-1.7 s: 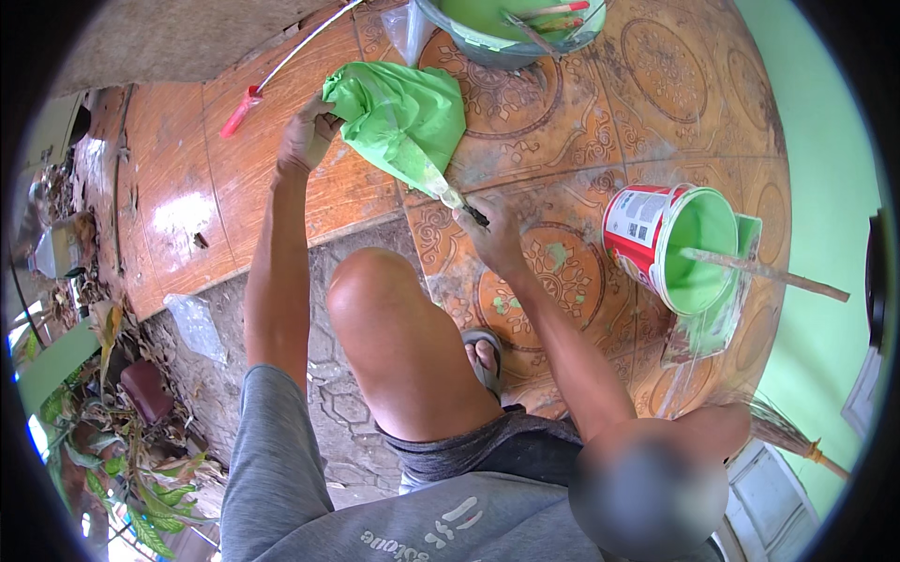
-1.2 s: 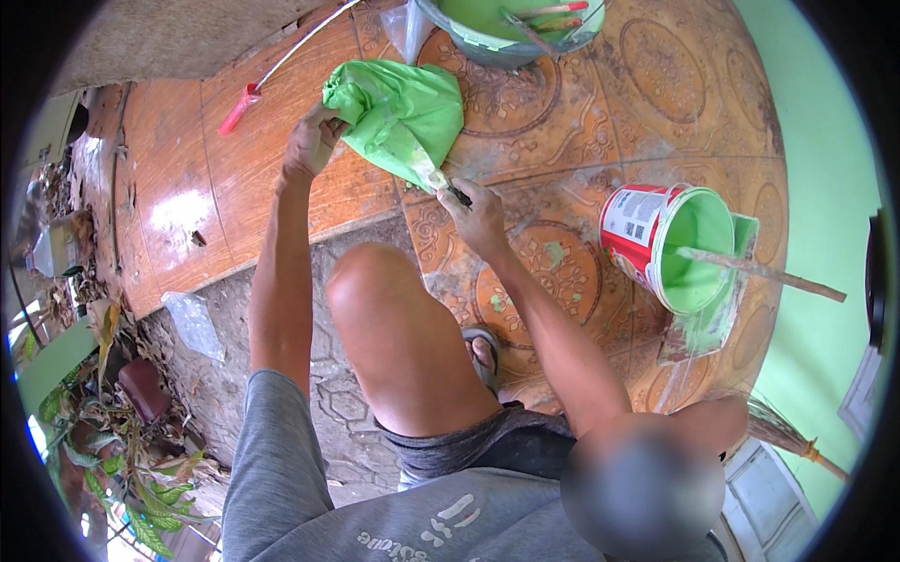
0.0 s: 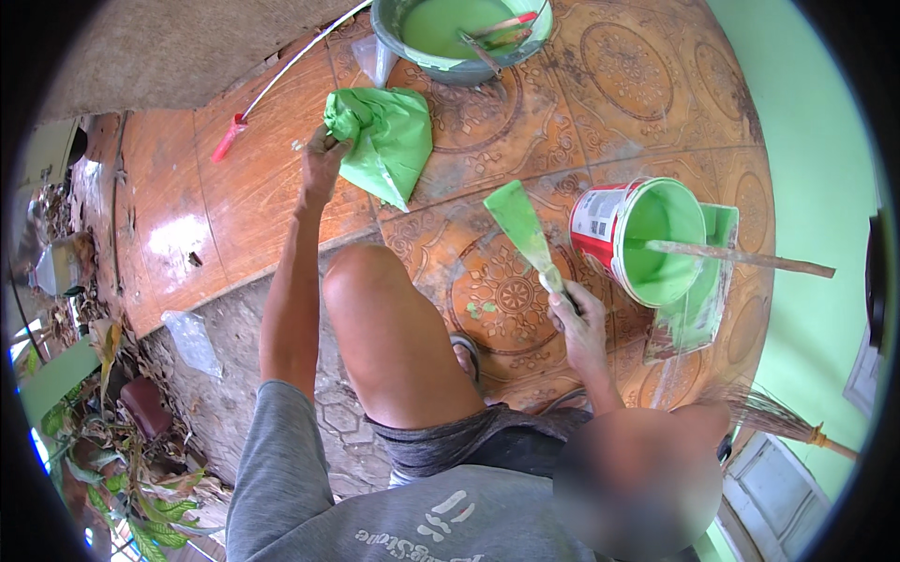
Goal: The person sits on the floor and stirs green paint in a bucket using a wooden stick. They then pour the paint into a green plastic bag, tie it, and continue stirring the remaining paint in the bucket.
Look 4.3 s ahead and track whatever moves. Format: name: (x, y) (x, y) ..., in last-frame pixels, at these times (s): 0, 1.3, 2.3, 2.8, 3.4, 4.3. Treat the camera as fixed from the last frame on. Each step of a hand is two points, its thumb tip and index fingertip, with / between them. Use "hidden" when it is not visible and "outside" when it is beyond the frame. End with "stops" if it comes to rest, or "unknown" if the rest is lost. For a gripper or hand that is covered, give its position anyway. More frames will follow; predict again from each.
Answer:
putty knife with black handle: (543, 264) (665, 319) (670, 319) (670, 320) (647, 326) (641, 313)
wooden stirring stick: (738, 257) (738, 257) (738, 257) (738, 257) (738, 257) (740, 372)
green plastic bag: (381, 140) (390, 142) (415, 146) stops
left hand: (350, 141)/(348, 123) (344, 113)/(343, 120) (353, 61)/(338, 74) (568, 266)/(549, 261) (624, 320)/(619, 328) (599, 298)/(594, 310)
right hand: (552, 296)/(546, 290) (662, 350)/(659, 337) (663, 350)/(664, 338) (657, 342)/(666, 326) (651, 351)/(656, 340) (747, 391)/(752, 373)

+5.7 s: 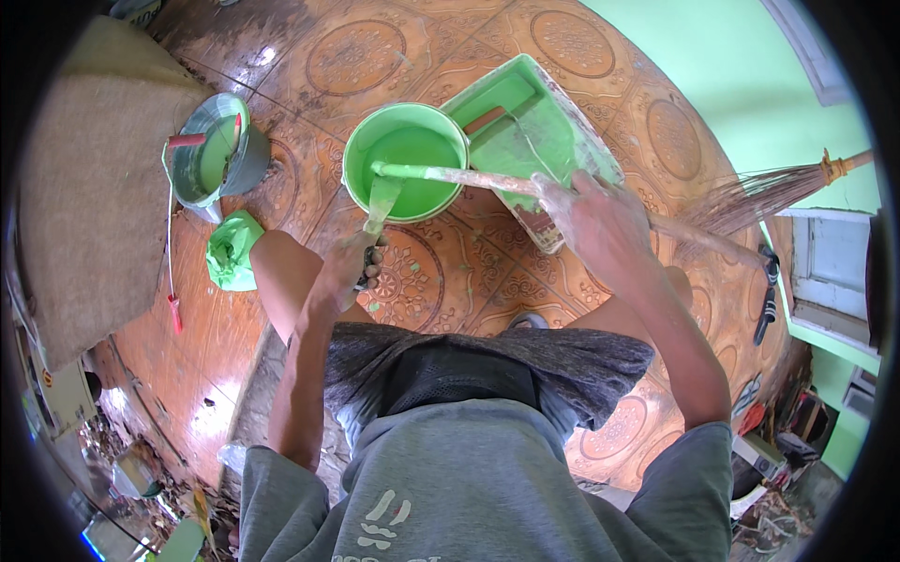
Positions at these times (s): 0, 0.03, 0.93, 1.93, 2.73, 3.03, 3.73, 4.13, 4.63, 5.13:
putty knife with black handle: (374, 228) (374, 225) (549, 139) (607, 197) stops
wooden stirring stick: (577, 197) (577, 200) (580, 292) (570, 253) (557, 242) (574, 251) (574, 276) (574, 307) (580, 267) (547, 287)
white and red paint bucket: (406, 163) (406, 163) (406, 163) (406, 163) (433, 177) (443, 187) (454, 195) (449, 190) (442, 186) (433, 186)
left hand: (372, 231)/(384, 246) (372, 231)/(384, 246) (537, 148)/(516, 170) (316, 127)/(322, 134) (386, 138)/(392, 136) (400, 146)/(406, 137) (414, 153)/(421, 144) (404, 146)/(411, 137) (391, 150)/(398, 141) (380, 153)/(390, 147)
right hand: (567, 207)/(548, 180) (568, 212)/(549, 184) (526, 279)/(527, 246) (533, 242)/(526, 218) (495, 228)/(501, 232) (528, 232)/(532, 230) (526, 249)/(527, 253) (530, 280)/(524, 270) (528, 234)/(521, 224) (498, 255)/(495, 249)

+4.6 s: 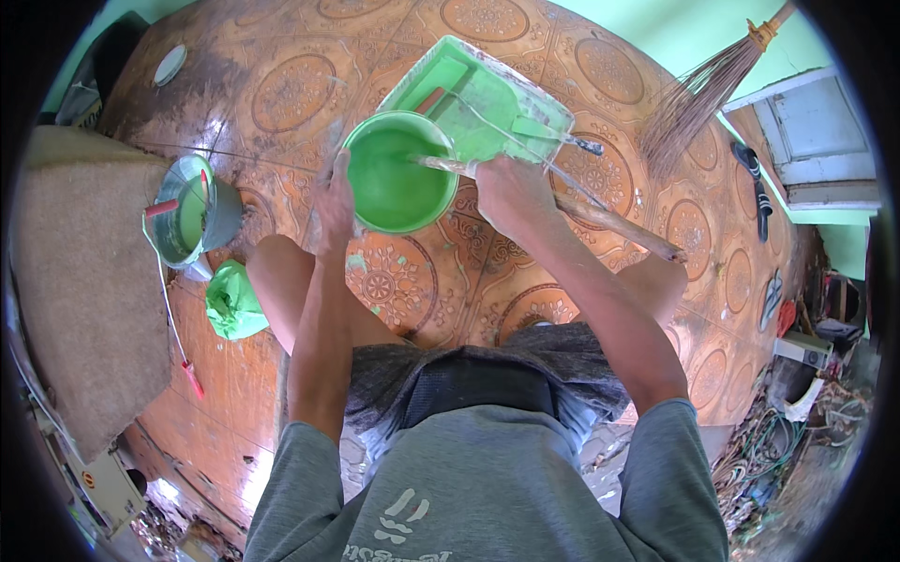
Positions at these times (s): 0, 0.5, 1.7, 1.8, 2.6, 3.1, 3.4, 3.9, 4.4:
wooden stirring stick: (548, 195) (524, 224) (511, 190) (524, 174) (550, 214) (536, 193) (558, 229) (552, 202) (541, 200)
white and red paint bucket: (399, 173) (391, 174) (381, 177) (384, 176) (390, 175) (397, 174) (399, 175) (398, 173) (391, 173)
right hand: (489, 182)/(480, 177) (467, 211)/(464, 208) (469, 186)/(471, 179) (472, 167)/(475, 164) (491, 204)/(488, 201) (477, 183)/(478, 184) (506, 221)/(500, 212) (497, 191)/(499, 187) (483, 192)/(482, 192)

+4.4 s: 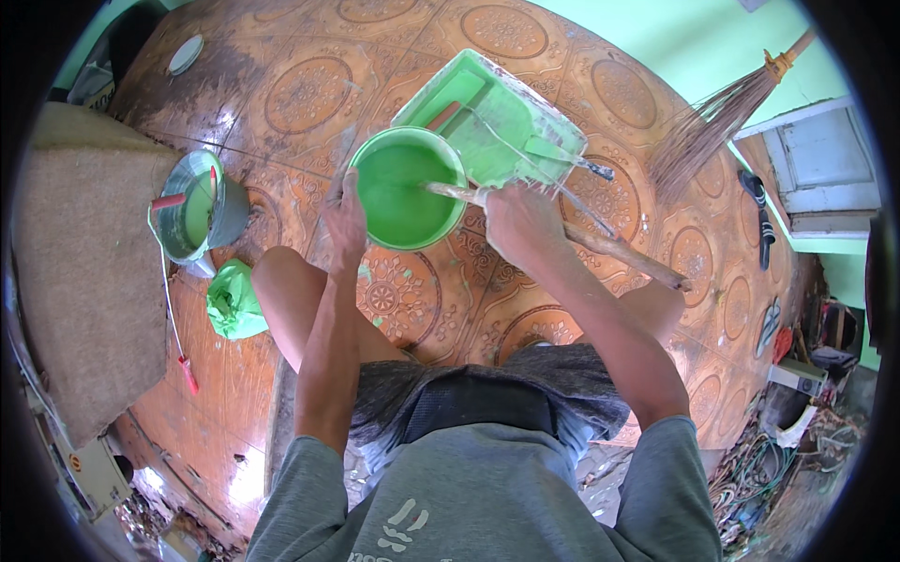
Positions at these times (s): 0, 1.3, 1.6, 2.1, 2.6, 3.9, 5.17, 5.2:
wooden stirring stick: (553, 225) (572, 244) (552, 224) (560, 240) (562, 243) (574, 196) (581, 221) (582, 221)
right hand: (496, 214)/(496, 213) (504, 233)/(507, 237) (496, 216)/(496, 219) (498, 230)/(495, 232) (500, 233)/(495, 232) (510, 190)/(517, 198) (500, 213)/(505, 220) (501, 217)/(505, 223)

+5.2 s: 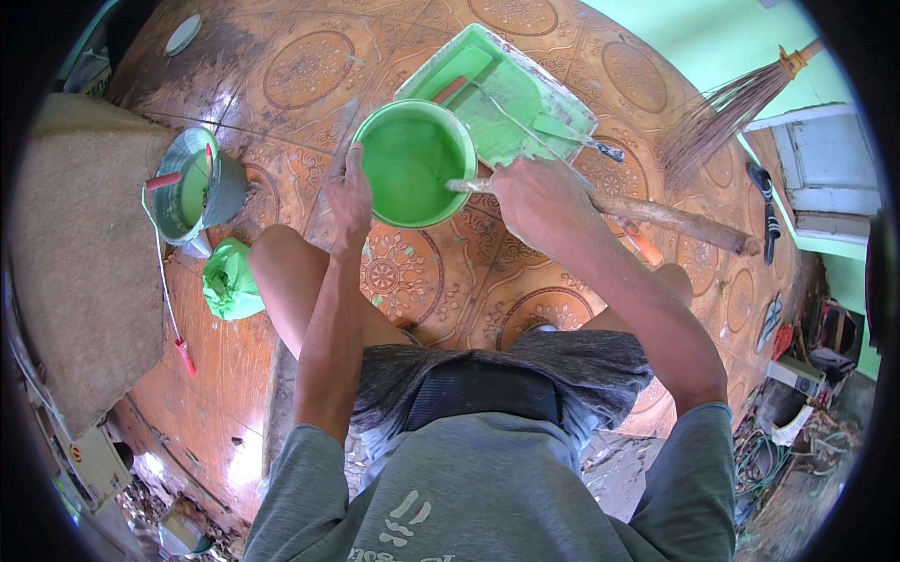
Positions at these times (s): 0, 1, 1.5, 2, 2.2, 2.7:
wooden stirring stick: (598, 201) (594, 202) (561, 174) (591, 200) (573, 211) (577, 178)
left hand: (356, 146)/(363, 137) (358, 144)/(367, 135) (359, 145)/(368, 138) (355, 145)/(365, 138) (351, 147)/(359, 138) (340, 167)/(353, 168)
right hand: (512, 193)/(516, 200) (523, 197)/(523, 202) (490, 164)/(496, 173) (522, 188)/(525, 195) (507, 200)/(509, 205) (483, 181)/(489, 188)

